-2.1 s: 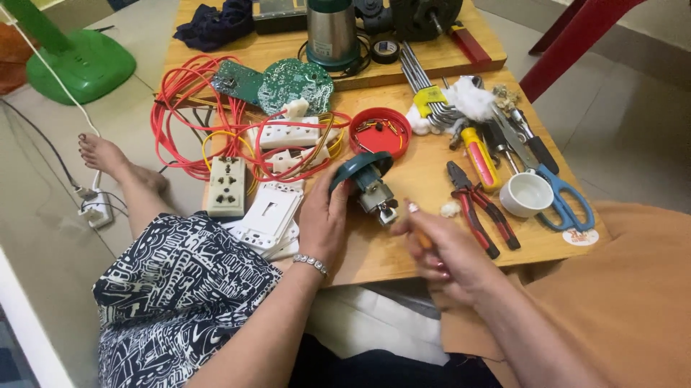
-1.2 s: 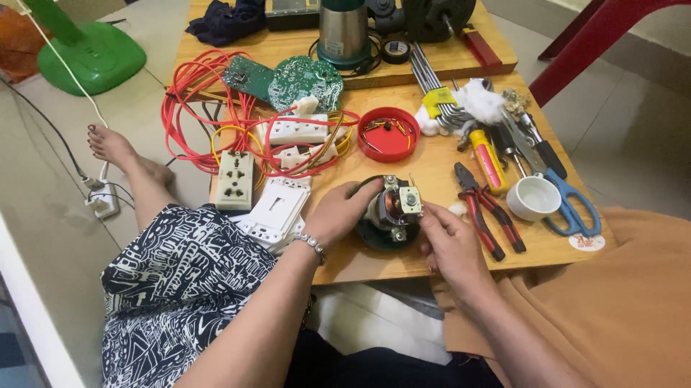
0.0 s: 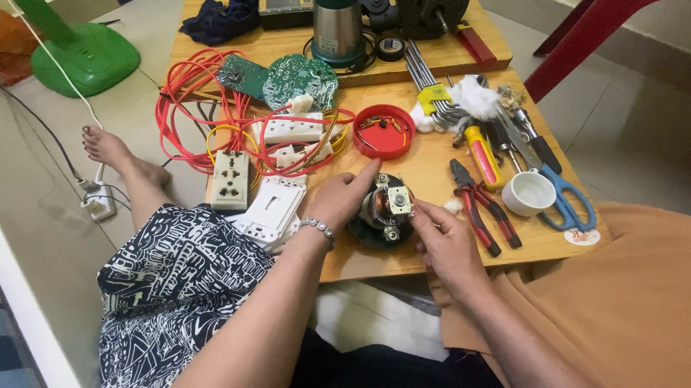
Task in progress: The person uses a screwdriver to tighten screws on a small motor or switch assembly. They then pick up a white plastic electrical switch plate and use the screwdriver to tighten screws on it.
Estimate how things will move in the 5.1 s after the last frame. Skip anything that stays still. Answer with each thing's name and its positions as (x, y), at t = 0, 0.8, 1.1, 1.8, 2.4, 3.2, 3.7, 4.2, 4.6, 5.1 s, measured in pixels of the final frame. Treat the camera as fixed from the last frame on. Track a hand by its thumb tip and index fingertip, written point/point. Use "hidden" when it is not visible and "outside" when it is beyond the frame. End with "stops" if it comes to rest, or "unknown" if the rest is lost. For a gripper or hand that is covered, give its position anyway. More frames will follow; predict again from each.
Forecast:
small motor on dark green round base: (381, 210) (382, 211) (383, 211) (383, 211) (383, 203) (363, 176) (367, 175) (360, 173) (396, 189) (374, 176)
thin orange screwdriver: hidden hidden hidden hidden hidden (396, 206) (408, 207) (422, 197) (425, 184) (428, 167)
left hand: (380, 163)/(367, 190) (377, 162)/(371, 187) (387, 177)/(376, 188) (383, 177)/(373, 189) (368, 153)/(368, 177) (336, 163)/(342, 155) (342, 164)/(344, 154) (328, 160)/(330, 151) (358, 171)/(362, 151) (357, 159)/(359, 164)
right hand: (414, 211)/(411, 205) (417, 210)/(413, 205) (416, 211)/(411, 205) (415, 210)/(412, 205) (421, 207)/(413, 200) (398, 223)/(398, 200) (406, 217)/(404, 199) (422, 202)/(409, 212) (430, 190)/(422, 205) (431, 177)/(422, 173)

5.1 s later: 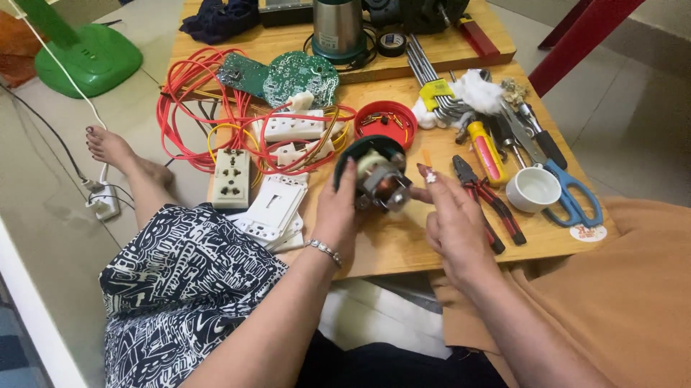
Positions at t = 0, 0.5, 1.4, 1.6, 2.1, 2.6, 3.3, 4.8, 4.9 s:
small motor on dark green round base: (374, 174) (342, 161) (359, 166) (360, 166) (370, 171) stops
thin orange screwdriver: (428, 164) (383, 217) (382, 213) (384, 217) (394, 229) (394, 231) (385, 222) (393, 234) (394, 234)
left hand: (356, 157)/(359, 161) (317, 156)/(326, 164) (339, 160)/(340, 159) (340, 165)/(338, 159) (348, 175)/(355, 166) (354, 173)/(351, 163) (350, 170)/(350, 165) (355, 178)/(361, 171) (351, 176)/(358, 167)
right hand: (431, 173)/(422, 169) (389, 233)/(377, 211) (402, 231)/(388, 216) (398, 232)/(385, 215) (398, 244)/(394, 223) (391, 251)/(398, 237) (390, 237)/(388, 236) (407, 236)/(386, 236) (402, 236)/(385, 231)

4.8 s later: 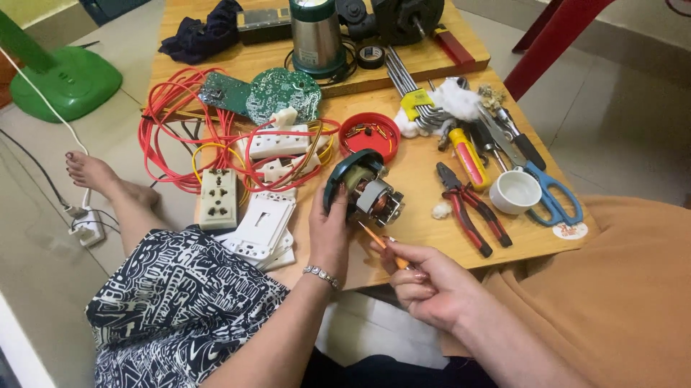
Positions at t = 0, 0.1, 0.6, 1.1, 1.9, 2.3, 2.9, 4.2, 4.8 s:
thin orange screwdriver: (382, 244) (383, 244) (372, 234) (376, 238) (373, 234) (370, 233) (385, 250) (373, 236) (371, 238)
right hand: (395, 245)/(375, 245) (390, 245)/(374, 241) (385, 253)/(375, 239) (379, 262)/(383, 251) (387, 249)/(376, 247) stops

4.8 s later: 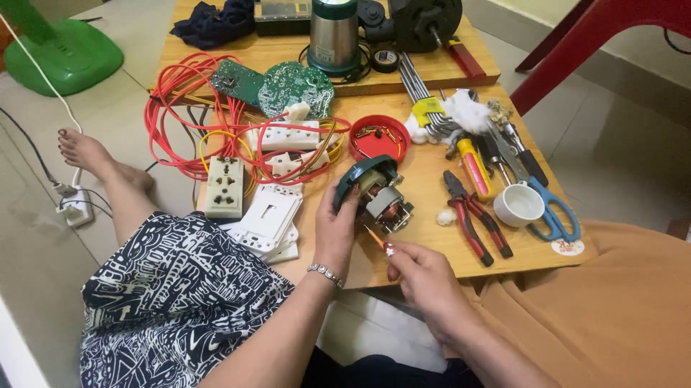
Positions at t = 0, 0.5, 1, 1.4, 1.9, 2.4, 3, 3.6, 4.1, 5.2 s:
small motor on dark green round base: (371, 193) (363, 185) (371, 193) (394, 209) (395, 204) (395, 203) (400, 204) (366, 206) (347, 196) (336, 140)
thin orange screwdriver: (377, 238) (387, 246) (437, 231) (430, 251) (425, 254) (428, 254) (431, 254) (427, 204) (380, 170) (358, 227)
round red dish of screws: (379, 140) (379, 140) (379, 140) (379, 140) (379, 140) (379, 140) (379, 140) (379, 140) (380, 139) (359, 227)
left hand: (356, 193)/(355, 179) (341, 183)/(348, 173) (346, 185)/(366, 192) (373, 193)/(373, 206) (363, 184)/(367, 200) (377, 194)/(373, 203) (407, 237)/(358, 165) (386, 211)/(351, 205) (367, 193)/(334, 188) (361, 141)/(313, 126)
right hand: (394, 254)/(378, 252) (390, 269)/(377, 268) (436, 216)/(409, 214) (420, 211)/(415, 239) (414, 214)/(418, 236) (416, 212)/(418, 235) (421, 217)/(426, 237) (413, 214)/(414, 214) (383, 185)/(389, 157) (378, 242)/(386, 254)

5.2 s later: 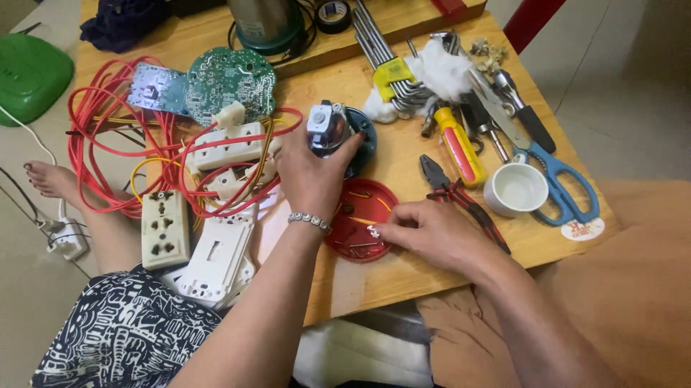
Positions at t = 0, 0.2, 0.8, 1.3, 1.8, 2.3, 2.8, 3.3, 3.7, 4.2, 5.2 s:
small motor on dark green round base: (339, 137) (348, 130) (419, 137) stops
thin orange screwdriver: (362, 220) (362, 216) (449, 199) (461, 195) (456, 202) hidden hidden hidden (455, 206) stops
round red dish of screws: (362, 220) (361, 218) (395, 208) (411, 200) (412, 197) (408, 200) (408, 201) (412, 199) (412, 198) (410, 199) (407, 201)
small cotton wad: (455, 207) (455, 207) (455, 207) (455, 207) (455, 207) (455, 207) (455, 207) (455, 207) (455, 207) (455, 207) (469, 201)
left hand: (364, 137)/(319, 125) (376, 139)/(331, 122) (380, 210)/(361, 178) (434, 235)/(384, 164) (427, 231)/(388, 166) (422, 233)/(384, 171) (421, 234)/(383, 174) (424, 233)/(388, 172) (427, 232)/(391, 173) (425, 229)/(391, 174) (348, 199)/(344, 179)
right hand: (381, 234)/(391, 246) (378, 231)/(390, 242) (431, 209)/(433, 193) (447, 220)/(454, 188) (444, 213)/(444, 196) (444, 208)/(439, 194) (447, 207)/(445, 190) (450, 200)/(446, 188) (474, 166)/(480, 151) (473, 155)/(493, 121) (471, 199)/(472, 196)

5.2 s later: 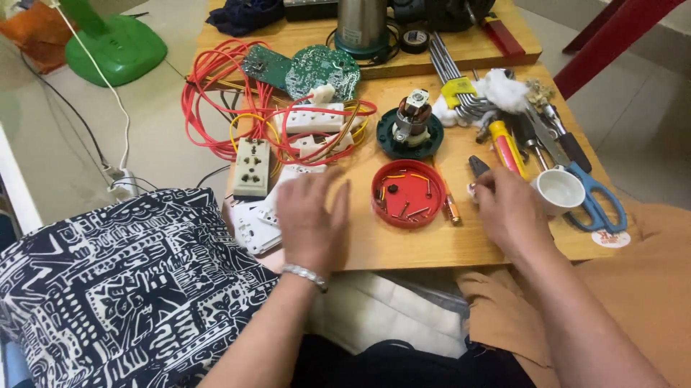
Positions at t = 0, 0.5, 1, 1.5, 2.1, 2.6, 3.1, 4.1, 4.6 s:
round red dish of screws: (408, 194) (408, 194) (408, 194) (408, 194) (402, 167) (406, 153) stops
small cotton wad: (474, 191) (454, 184) (453, 185) (430, 203) (428, 176) (426, 154) (449, 189) hidden hidden
white plastic switch plate: (289, 183) (301, 188) (301, 184) (312, 185) (377, 192) (411, 218) stops
stack of white plastic plates: (257, 226) (285, 225) (313, 223) (323, 226) (283, 228) stops
left hand: (348, 188)/(344, 168) (314, 204)/(288, 168) (318, 197)/(281, 166) (326, 194)/(294, 166) (385, 216)/(365, 171) (421, 242)/(407, 191) (422, 241)/(384, 181) (421, 244)/(387, 195) (422, 244)/(388, 199)
right hand: (478, 192)/(479, 189) (459, 195)/(458, 176) (457, 189)/(455, 179) (432, 207)/(430, 198) (407, 198)/(408, 191) (437, 156)/(434, 147) (455, 193)/(456, 185) (434, 200)/(433, 196) (433, 198)/(432, 198)

